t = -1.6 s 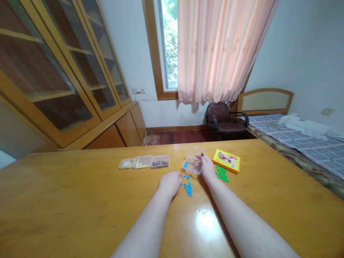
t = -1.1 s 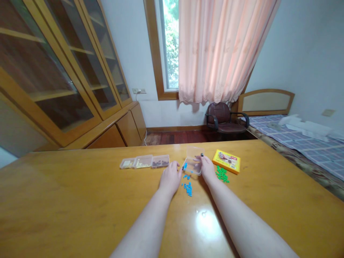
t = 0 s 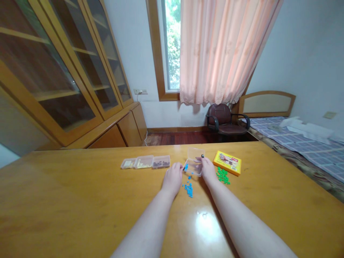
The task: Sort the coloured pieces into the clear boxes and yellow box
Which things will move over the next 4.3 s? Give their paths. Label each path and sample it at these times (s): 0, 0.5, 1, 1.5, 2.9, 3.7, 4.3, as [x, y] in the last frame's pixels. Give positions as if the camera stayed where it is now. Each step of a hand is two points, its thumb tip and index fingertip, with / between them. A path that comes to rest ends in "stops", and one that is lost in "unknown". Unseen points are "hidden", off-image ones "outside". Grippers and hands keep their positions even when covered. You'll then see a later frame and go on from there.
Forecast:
left hand: [182, 169]/[182, 170] [182, 170]/[183, 166] [186, 177]/[186, 176] [185, 175]/[189, 174] [181, 169]/[184, 168] [187, 179]/[188, 178] [186, 170]/[187, 168]

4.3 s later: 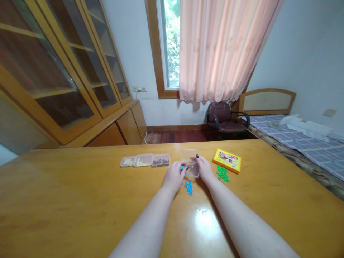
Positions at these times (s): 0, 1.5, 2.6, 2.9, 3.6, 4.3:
left hand: [185, 168]/[186, 166] [197, 186]/[199, 172] [184, 174]/[185, 173] [183, 173]/[184, 173] [183, 173]/[183, 173] [181, 169]/[180, 170]

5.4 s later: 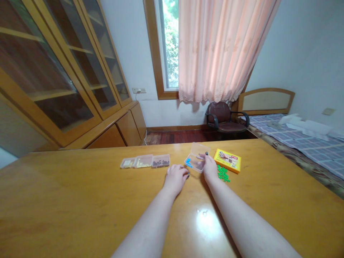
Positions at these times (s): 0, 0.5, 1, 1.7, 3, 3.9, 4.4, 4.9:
clear plastic box with hinged lid: [196, 161] [195, 162] [195, 162] [194, 164] [192, 164] [191, 166] [194, 163] [193, 164]
left hand: [188, 175]/[189, 174] [189, 178]/[188, 178] [188, 173]/[189, 173] [182, 171]/[182, 171] [178, 171]/[176, 173] [184, 169]/[184, 165] [185, 177]/[181, 175] [181, 167]/[180, 170]
right hand: [205, 154]/[200, 155] [204, 155]/[200, 155] [204, 155]/[199, 155] [202, 155]/[197, 157] [200, 155]/[196, 157] [198, 156]/[194, 159] [202, 155]/[198, 157] [200, 155]/[196, 157]

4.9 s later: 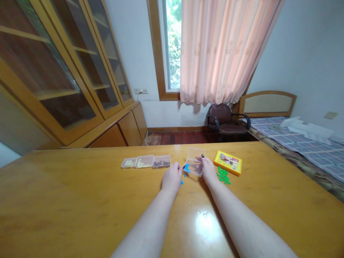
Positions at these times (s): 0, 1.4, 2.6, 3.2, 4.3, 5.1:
left hand: [182, 168]/[181, 171] [184, 177]/[179, 178] [187, 171]/[184, 174] [186, 170]/[186, 170] [184, 176]/[184, 175] [184, 173]/[185, 172]

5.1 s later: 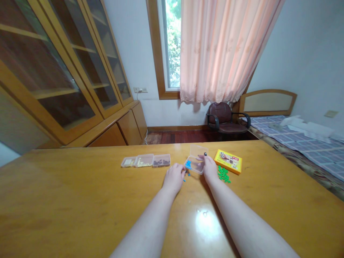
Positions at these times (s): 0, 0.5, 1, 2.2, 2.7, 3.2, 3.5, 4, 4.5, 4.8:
left hand: [184, 171]/[185, 171] [188, 177]/[189, 177] [185, 167]/[187, 165] [182, 173]/[181, 173] [182, 169]/[183, 169] [185, 168]/[186, 166] [183, 173]/[177, 173] [181, 173]/[179, 176] stops
right hand: [204, 155]/[199, 156] [204, 156]/[199, 156] [199, 157]/[194, 159] [204, 155]/[199, 156] [202, 155]/[198, 157] [198, 157]/[193, 159] [204, 155]/[199, 157] stops

